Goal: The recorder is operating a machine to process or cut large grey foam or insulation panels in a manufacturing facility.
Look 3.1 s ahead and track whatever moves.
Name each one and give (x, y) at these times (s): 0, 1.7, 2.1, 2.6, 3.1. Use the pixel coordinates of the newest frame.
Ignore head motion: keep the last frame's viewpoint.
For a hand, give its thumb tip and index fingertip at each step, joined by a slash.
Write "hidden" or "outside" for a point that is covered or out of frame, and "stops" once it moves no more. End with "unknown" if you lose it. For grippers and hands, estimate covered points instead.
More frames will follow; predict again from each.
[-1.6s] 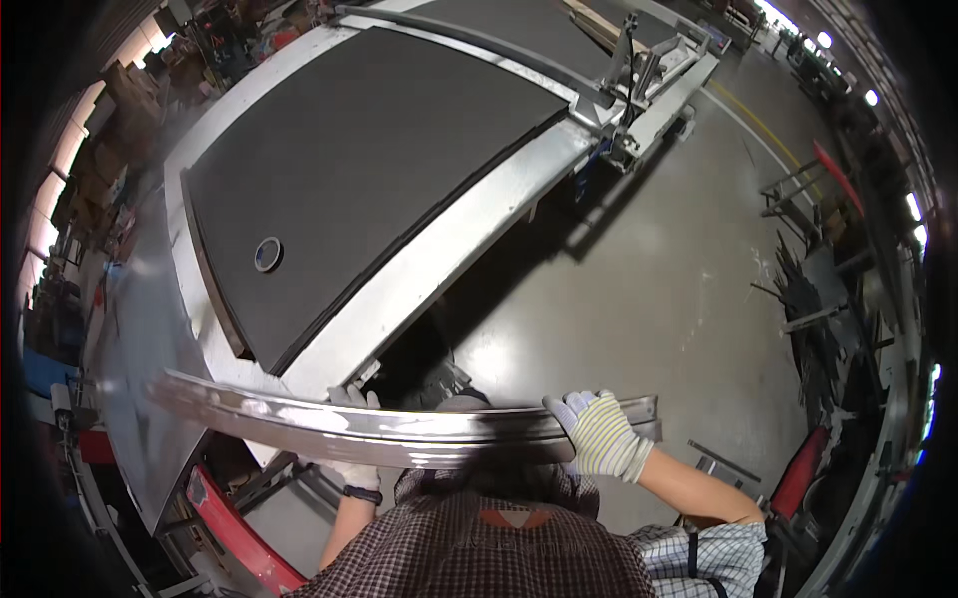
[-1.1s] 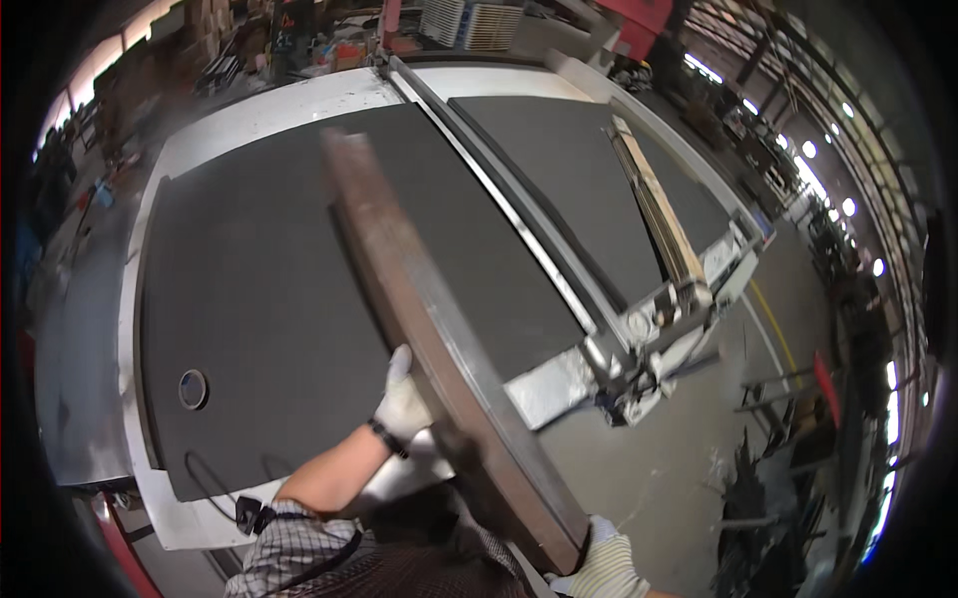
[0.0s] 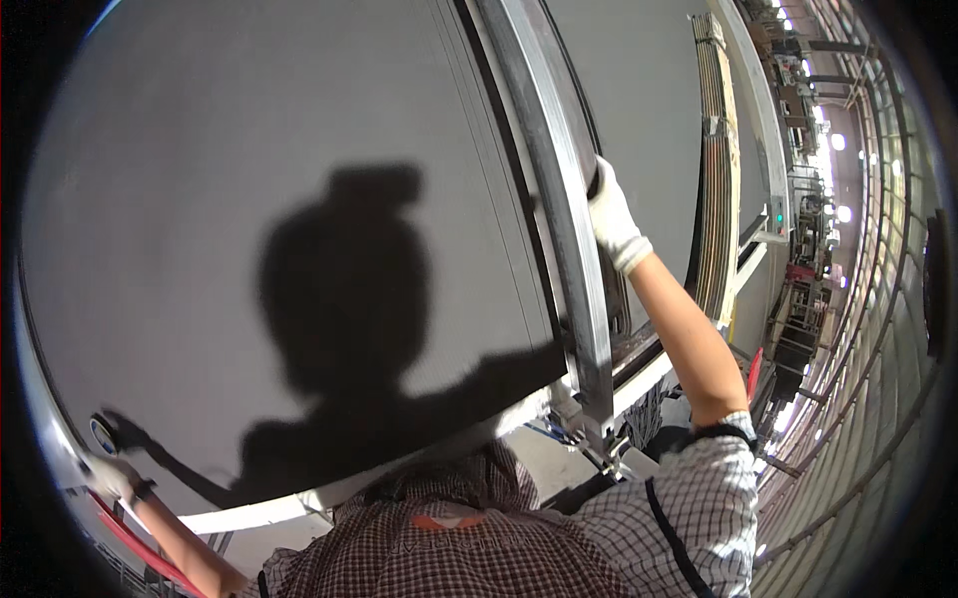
thick rusty metal bar: (576, 157) (557, 74) outside (133, 134) (66, 366)
large grey foam sheet stack: (277, 224) (223, 213) (151, 238) (89, 270) (67, 357)
left hand: (85, 454)/(77, 447) (193, 505)/(199, 481) (204, 510)/(217, 489) (210, 507)/(220, 487) (229, 495)/(238, 491)
right hand: (552, 193)/(591, 155) (541, 225)/(561, 200) (416, 100)/(448, 77) (111, 147)/(117, 122) (57, 382)/(51, 333)

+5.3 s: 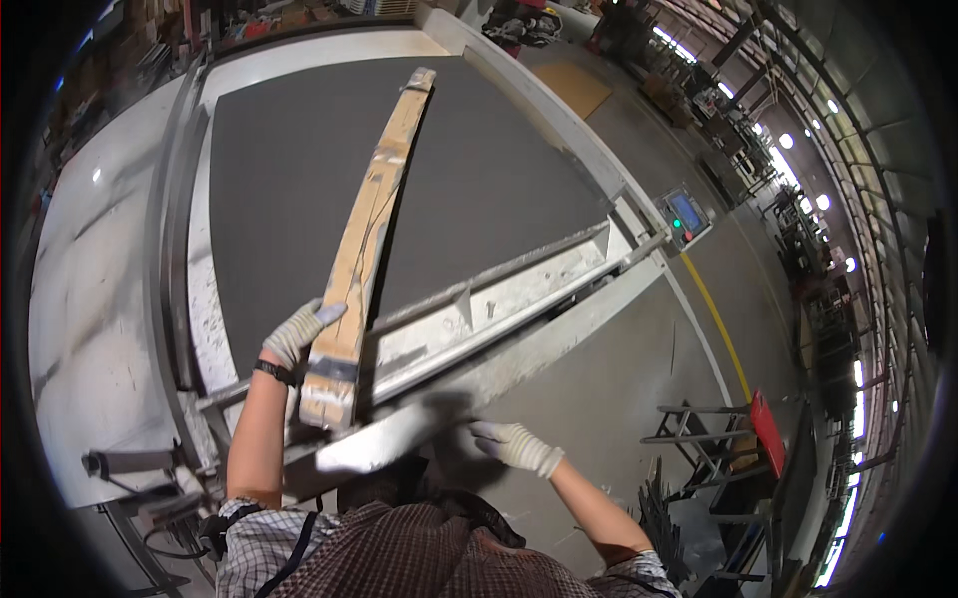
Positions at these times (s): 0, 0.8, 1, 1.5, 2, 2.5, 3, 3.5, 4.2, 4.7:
thin shiny metal bar: (178, 239) (178, 239) (178, 239) (178, 239) (178, 239) (178, 239) (178, 239) hidden hidden (536, 180)
large grey foam sheet stack: (412, 194) (370, 182) (351, 188) (338, 196) (378, 180) stops
taped wooden plank: (367, 232) (407, 162) (407, 162) (407, 162) (409, 172) (557, 128) (536, 131) (528, 139) stops
left hand: (337, 304)/(338, 303) (208, 326)/(217, 350) (206, 324)/(202, 352) (183, 347)/(195, 378) (379, 244)/(368, 234) (561, 177)/(538, 173) (580, 253)/(557, 230) (567, 252)/(553, 226) (561, 255)/(547, 231) (587, 240)/(570, 224)
right hand: (476, 440)/(468, 431) (585, 193)/(586, 211) (586, 194)/(591, 215) (580, 196)/(590, 213) (451, 283)/(442, 257) (575, 221)/(583, 183) (563, 204)/(562, 174) (666, 206)/(668, 196) (690, 239)/(693, 228) (697, 244)/(701, 233)

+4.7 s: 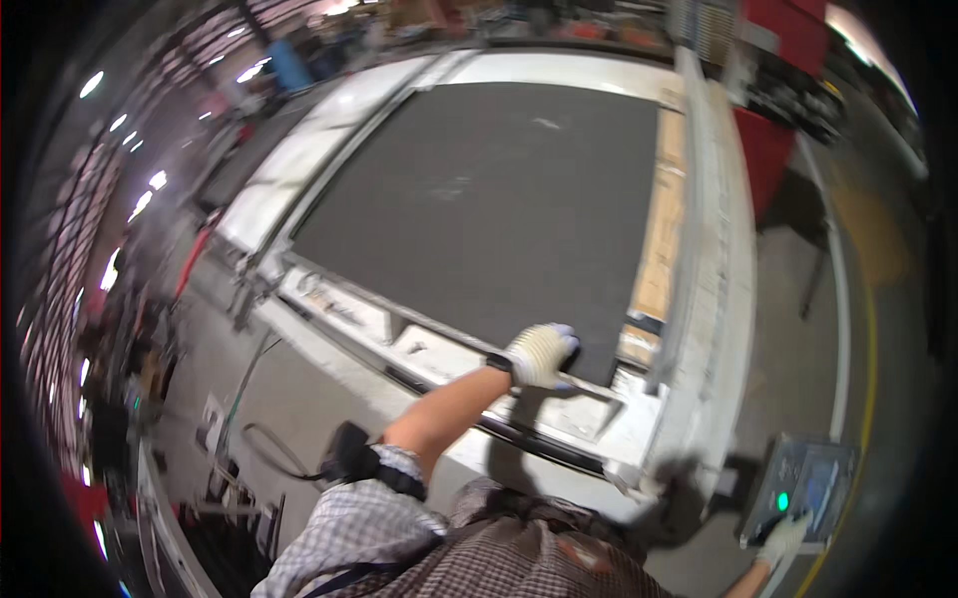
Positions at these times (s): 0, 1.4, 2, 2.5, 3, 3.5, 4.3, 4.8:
left hand: (588, 384)/(588, 350) (492, 361)/(510, 325) (516, 349)/(519, 330) (518, 349)/(522, 328) (517, 350)/(522, 327) (511, 362)/(529, 330) (349, 460)/(337, 436) (267, 338)/(260, 326)
right hand: (800, 537)/(818, 529) (803, 500)/(825, 499) (804, 502)/(825, 500) (795, 502)/(814, 498) (795, 508)/(817, 502) (787, 511)/(809, 504) (427, 444)/(453, 407) (328, 357)/(331, 321)

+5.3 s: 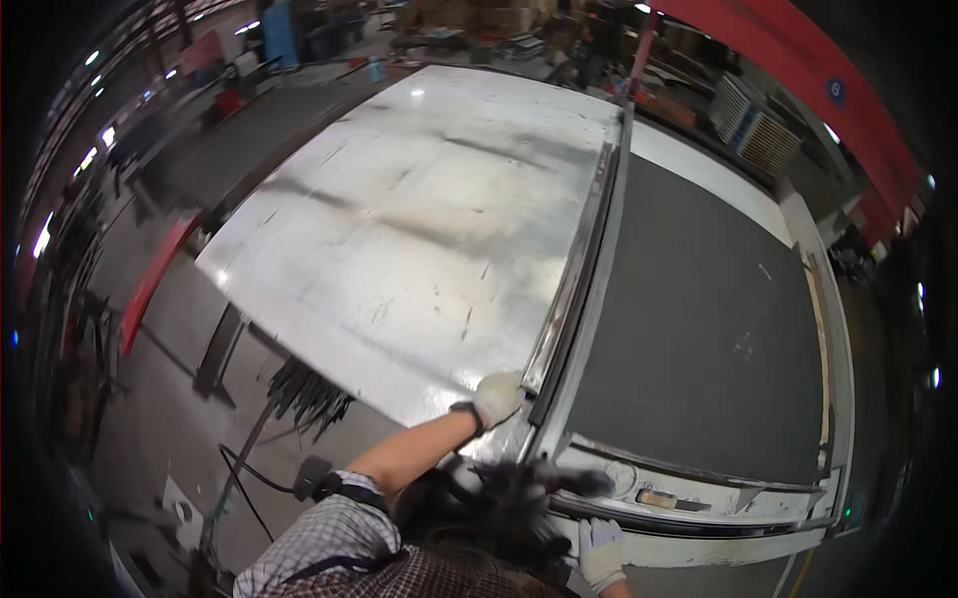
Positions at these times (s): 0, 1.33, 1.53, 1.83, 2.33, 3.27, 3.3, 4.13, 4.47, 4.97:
thin shiny metal bar: hidden (574, 249) (570, 264) (579, 286) (579, 286) (579, 286) (579, 286) (579, 286) (579, 286) hidden
large grey foam sheet stack: (704, 321) (704, 321) (704, 321) (704, 321) (704, 321) (669, 365) (667, 363) (676, 375) (679, 370) (727, 387)
left hand: (522, 391)/(520, 384) (578, 265)/(573, 251) (561, 281)/(575, 287) (516, 394)/(523, 399) (526, 383)/(529, 389) (494, 409)/(489, 403) (494, 409)/(489, 403) (492, 399)/(484, 387) (474, 427)/(472, 418) (432, 507)/(426, 502)
right hand: (565, 558)/(583, 522) (491, 425)/(505, 428) (480, 386)/(504, 380) (436, 459)/(452, 448) outside (763, 448)/(770, 443) (763, 447)/(771, 442) (767, 445)/(772, 443) (764, 444)/(768, 442) (791, 466)/(792, 468)

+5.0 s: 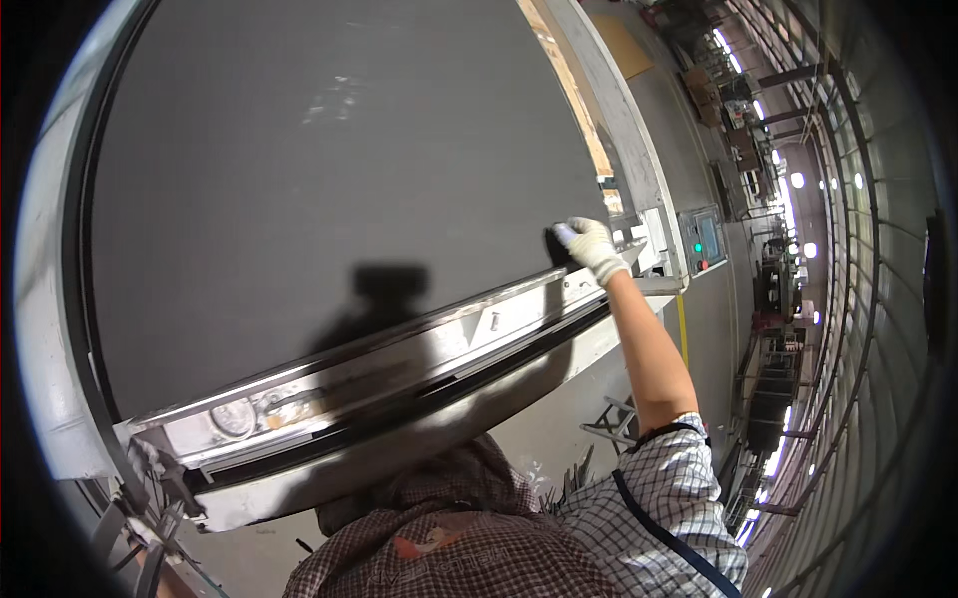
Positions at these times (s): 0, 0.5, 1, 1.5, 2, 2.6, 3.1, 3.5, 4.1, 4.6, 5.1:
large grey foam sheet stack: (337, 172) (489, 148) (451, 150) (426, 151) (360, 110) stops
taped wooden plank: (576, 105) (580, 121) (584, 124) (589, 119) (572, 93) stops
left hand: (178, 513)/(176, 508) (465, 257)/(469, 226) (463, 213)/(467, 164) (475, 215)/(475, 167) (467, 218)/(465, 169) (526, 231)/(510, 188) (509, 267)/(505, 222) (510, 264)/(506, 221) (573, 259)/(558, 231) (427, 488)/(399, 491) (361, 522)/(358, 518)
right hand: (555, 226)/(563, 225) (579, 231)/(584, 236) (583, 231)/(585, 200) (592, 241)/(606, 240) (529, 159)/(551, 125) (681, 215)/(682, 201) (697, 263)/(709, 256) (696, 255)/(707, 251) (584, 362)/(579, 349) (463, 389)/(458, 361) (369, 380)/(363, 347)

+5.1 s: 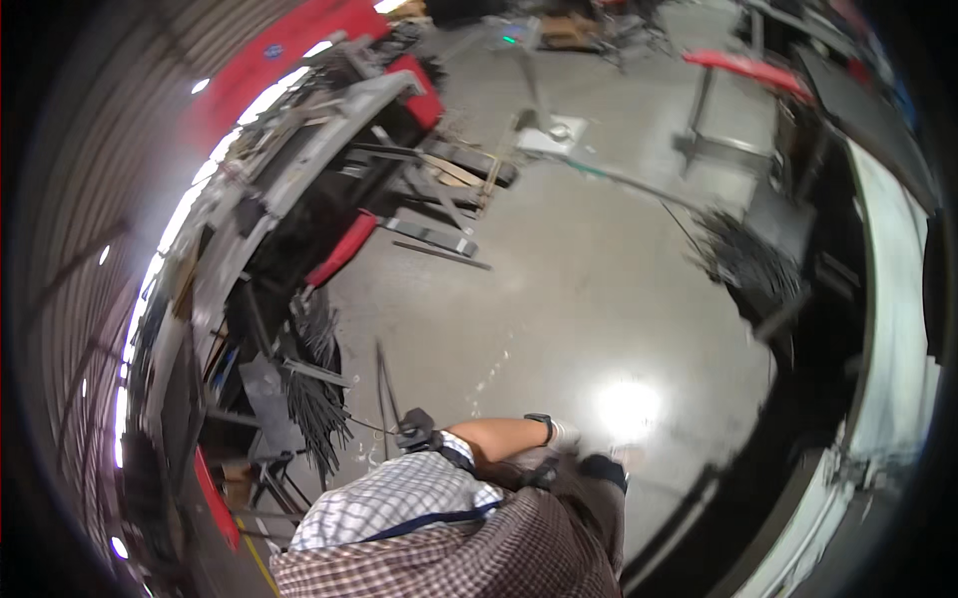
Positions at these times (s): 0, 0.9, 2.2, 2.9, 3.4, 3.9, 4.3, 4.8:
left hand: (577, 454)/(574, 446) (741, 334)/(734, 329) unknown
right hand: outside (775, 511)/(774, 516) (840, 545)/(841, 551) (854, 530)/(853, 538) (848, 509)/(845, 524) unknown

